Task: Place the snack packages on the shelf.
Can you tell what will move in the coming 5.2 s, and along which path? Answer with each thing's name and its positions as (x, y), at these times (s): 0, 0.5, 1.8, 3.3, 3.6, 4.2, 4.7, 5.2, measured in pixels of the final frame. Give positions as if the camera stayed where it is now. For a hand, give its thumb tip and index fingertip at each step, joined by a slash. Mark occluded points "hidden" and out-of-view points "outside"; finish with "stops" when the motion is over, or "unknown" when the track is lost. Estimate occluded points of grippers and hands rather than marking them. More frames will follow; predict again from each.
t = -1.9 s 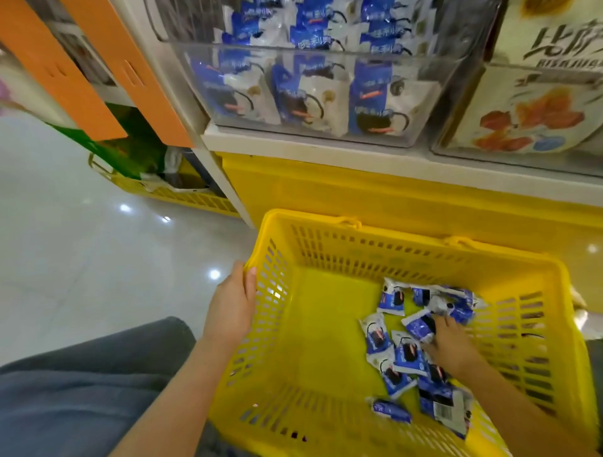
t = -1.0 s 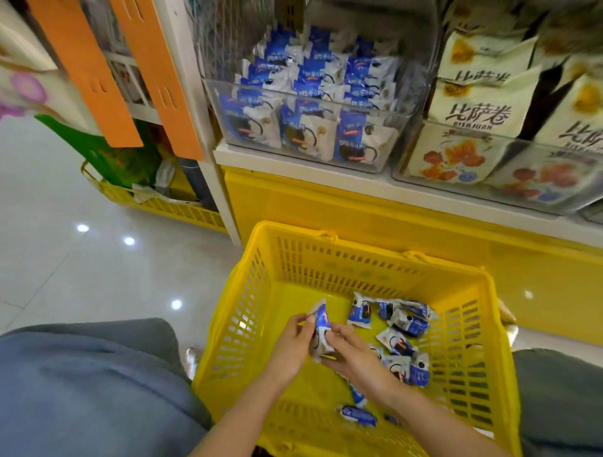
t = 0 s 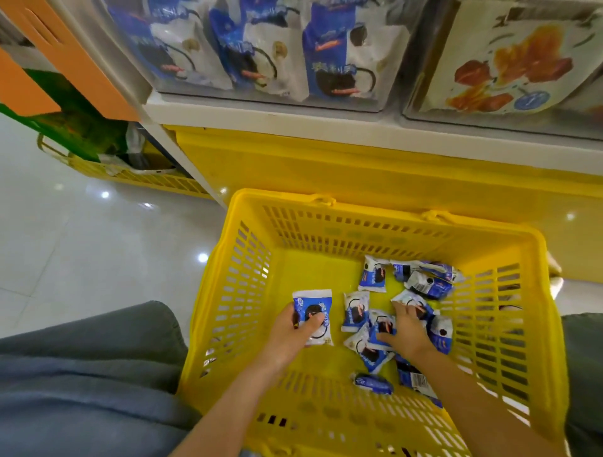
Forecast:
blue and white cookie packet: (313, 316) (308, 323) (161, 151) outside outside outside outside outside
blue and white cookie packet: (382, 330) (379, 341) (273, 160) outside outside stops
left hand: (321, 313)/(318, 306) (316, 321)/(313, 313) (172, 142)/(137, 100) outside outside outside outside outside
right hand: (375, 333)/(391, 300) (368, 344)/(384, 322) (254, 188)/(257, 184) outside outside outside outside outside

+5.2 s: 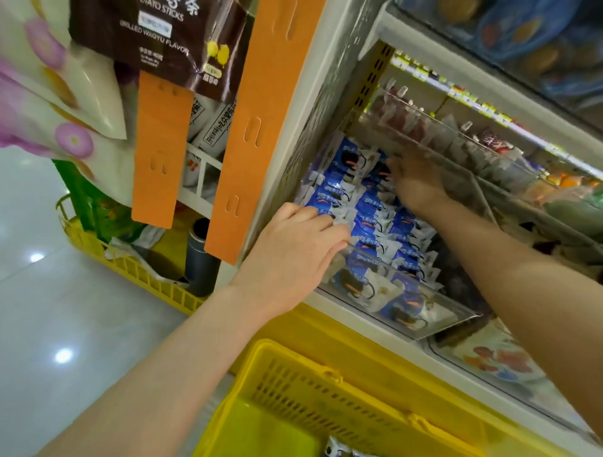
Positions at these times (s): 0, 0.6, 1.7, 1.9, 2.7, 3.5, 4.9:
blue and white cookie packet: outside outside outside outside outside outside (322, 221)
blue and white cookie packet: hidden hidden outside outside outside outside (426, 180)
left hand: (343, 238)/(343, 242) (341, 326)/(346, 300) (246, 377)/(240, 383) (249, 381)/(249, 362) outside outside (338, 226)/(331, 197)
right hand: (389, 157)/(391, 163) (433, 359)/(431, 314) outside outside outside outside (423, 180)/(444, 163)

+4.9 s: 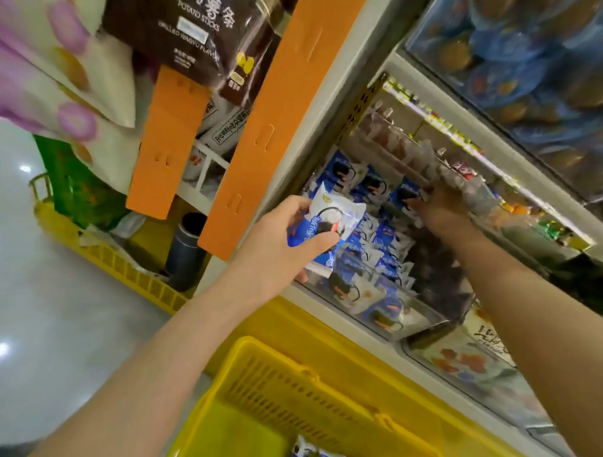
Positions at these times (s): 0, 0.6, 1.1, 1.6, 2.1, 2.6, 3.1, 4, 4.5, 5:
blue and white cookie packet: (328, 226) (322, 217) (342, 255) (404, 231) (356, 171) (341, 167) (342, 173) stops
blue and white cookie packet: (407, 198) (395, 206) (400, 209) stops
left hand: (338, 232)/(332, 205) (332, 224)/(323, 196) (362, 272)/(338, 236) (373, 244)/(365, 214) (344, 244)/(336, 247) (343, 240)/(336, 243) (332, 257)/(339, 235) (228, 380)/(218, 396) (231, 378)/(219, 390) outside/(276, 444)
right hand: (405, 197)/(423, 184) (403, 201)/(410, 194) (352, 258)/(353, 219) (409, 234)/(413, 216) (355, 171)/(366, 157) (339, 172)/(348, 158) (375, 267)/(368, 239) outside outside outside

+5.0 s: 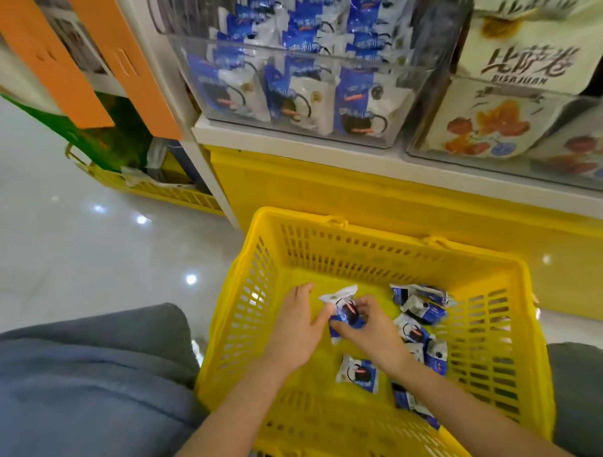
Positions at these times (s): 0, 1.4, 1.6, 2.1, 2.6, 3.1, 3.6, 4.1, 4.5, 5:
blue and white cookie packet: (343, 311) (295, 321) (293, 307) (237, 191) (165, 76) (126, 56) (146, 55) (196, 91) (217, 55) outside
blue and white cookie packet: (358, 373) (345, 306) (338, 302) (315, 158) outside outside outside outside outside hidden
left hand: (328, 302)/(316, 282) (300, 309)/(295, 300) (303, 293)/(303, 285) (239, 174)/(233, 156) (148, 52)/(157, 54) (115, 29)/(118, 21) (114, 29)/(146, 34) (144, 34)/(199, 58) (224, 74)/(213, 20) (222, 29)/(245, 40)
right hand: (330, 320)/(350, 303) (344, 307)/(360, 298) (334, 310)/(350, 288) (324, 162)/(331, 143) outside outside outside (202, 104)/(198, 70) (216, 74)/(216, 6) outside

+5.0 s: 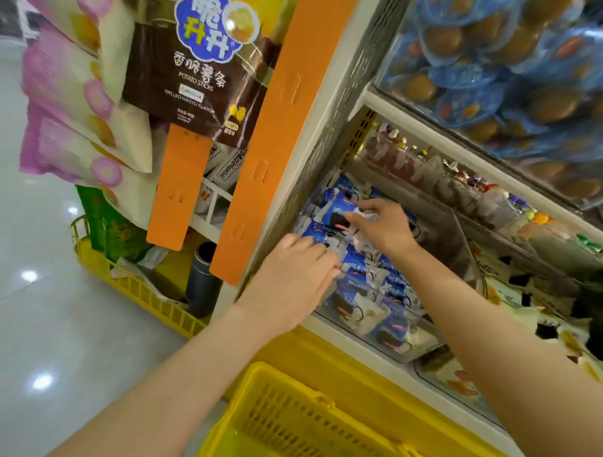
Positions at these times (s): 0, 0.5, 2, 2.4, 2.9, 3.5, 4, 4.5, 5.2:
blue and white cookie packet: hidden hidden hidden outside outside outside outside outside (295, 396)
blue and white cookie packet: hidden hidden hidden hidden hidden outside outside outside (331, 423)
left hand: (341, 264)/(339, 264) (333, 264)/(331, 268) (237, 393)/(232, 417) (241, 396)/(236, 388) outside outside outside outside (338, 435)/(312, 387)
right hand: (346, 210)/(353, 202) (339, 202)/(345, 196) outside outside outside outside outside outside outside/(398, 447)

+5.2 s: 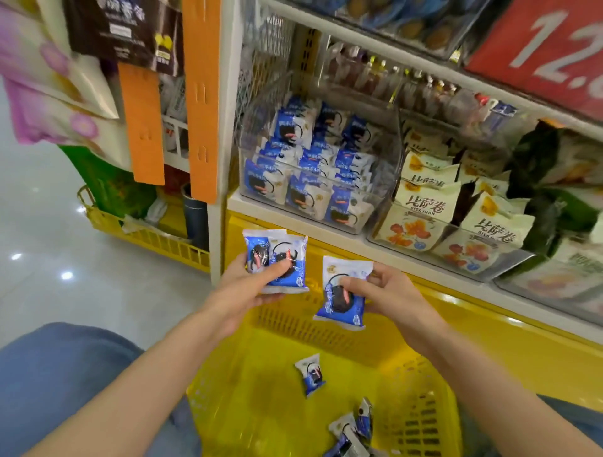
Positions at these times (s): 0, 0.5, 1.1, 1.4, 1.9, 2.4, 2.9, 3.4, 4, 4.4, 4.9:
blue and white cookie packet: (261, 253) (254, 190) (223, 151) (229, 152) (246, 163) (246, 166) (252, 156) (285, 180) (298, 165) (331, 141) (325, 136)
blue and white cookie packet: (287, 263) (280, 205) (247, 158) (253, 158) (269, 177) (336, 120) (333, 126) (308, 105) stops
blue and white cookie packet: (344, 292) (342, 126) (329, 121) (333, 123) (305, 107) hidden hidden hidden hidden hidden hidden
left hand: (289, 264)/(278, 252) (284, 205)/(265, 188) (248, 160)/(242, 149) (255, 161)/(249, 148) (278, 183)/(258, 160) (252, 165)/(242, 160) (251, 158)/(239, 150) (273, 164)/(272, 151) (294, 167)/(292, 143) (286, 159)/(293, 159) (284, 160)/(292, 159)
right hand: (338, 279)/(338, 272) (341, 122)/(346, 129) (332, 118)/(347, 121) (335, 122)/(353, 123) (266, 168)/(278, 175) (337, 116)/(345, 128) (334, 130)/(352, 133) (272, 174)/(270, 151) (299, 176)/(300, 154) (333, 139)/(347, 132) (330, 131)/(338, 122)

